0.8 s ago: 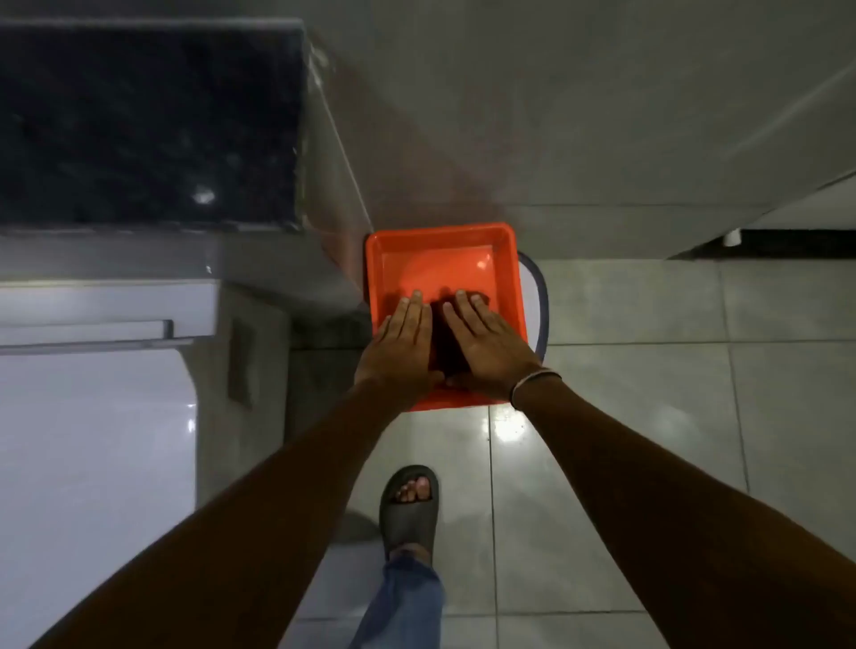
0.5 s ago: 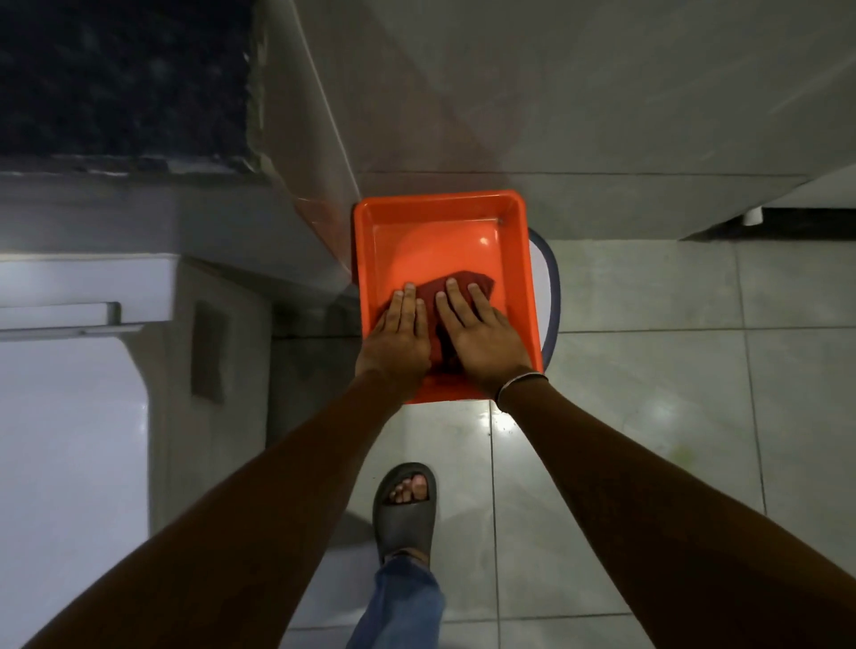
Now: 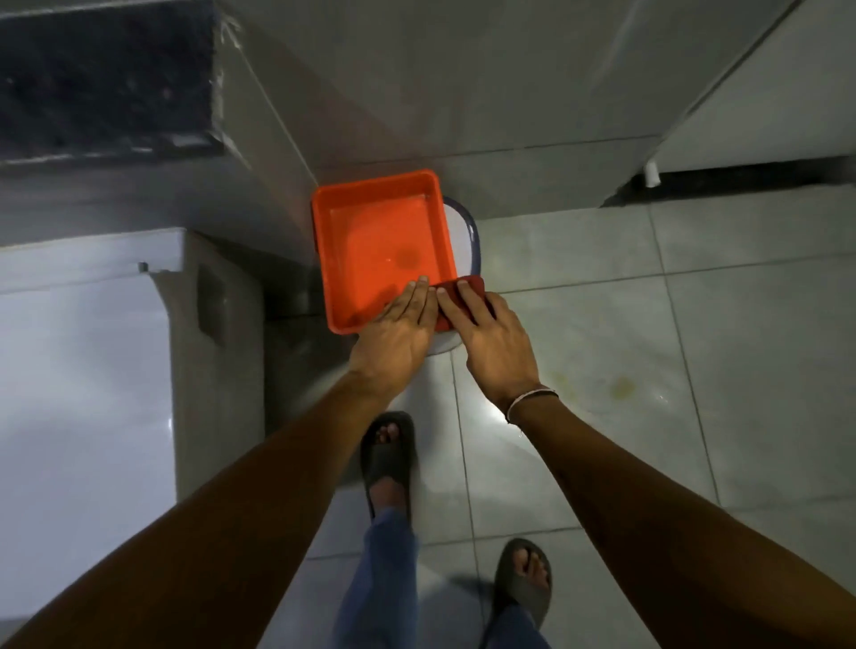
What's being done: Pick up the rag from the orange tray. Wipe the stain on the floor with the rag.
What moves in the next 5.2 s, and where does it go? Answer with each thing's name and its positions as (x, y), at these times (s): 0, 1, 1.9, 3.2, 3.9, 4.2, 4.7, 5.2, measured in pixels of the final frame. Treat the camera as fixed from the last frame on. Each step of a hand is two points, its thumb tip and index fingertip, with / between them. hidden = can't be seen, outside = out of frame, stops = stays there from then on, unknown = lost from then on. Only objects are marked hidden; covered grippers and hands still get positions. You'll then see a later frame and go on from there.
red rag: (451, 302) (639, 527) (612, 452) (623, 387) (580, 500) (697, 411) (597, 442) (588, 472)
left hand: (418, 336)/(430, 281) (551, 565)/(552, 495) (536, 508)/(525, 428) (540, 489)/(528, 404) (542, 506)/(516, 426) (567, 484)/(547, 404) (583, 458)/(557, 438) (572, 466)/(569, 463)
right hand: (469, 334)/(449, 292) (606, 517)/(635, 494) (587, 455)/(611, 434) (597, 385)/(622, 365) (572, 523)/(581, 487) (665, 402)/(694, 385) (605, 449)/(626, 451) (608, 474)/(603, 472)

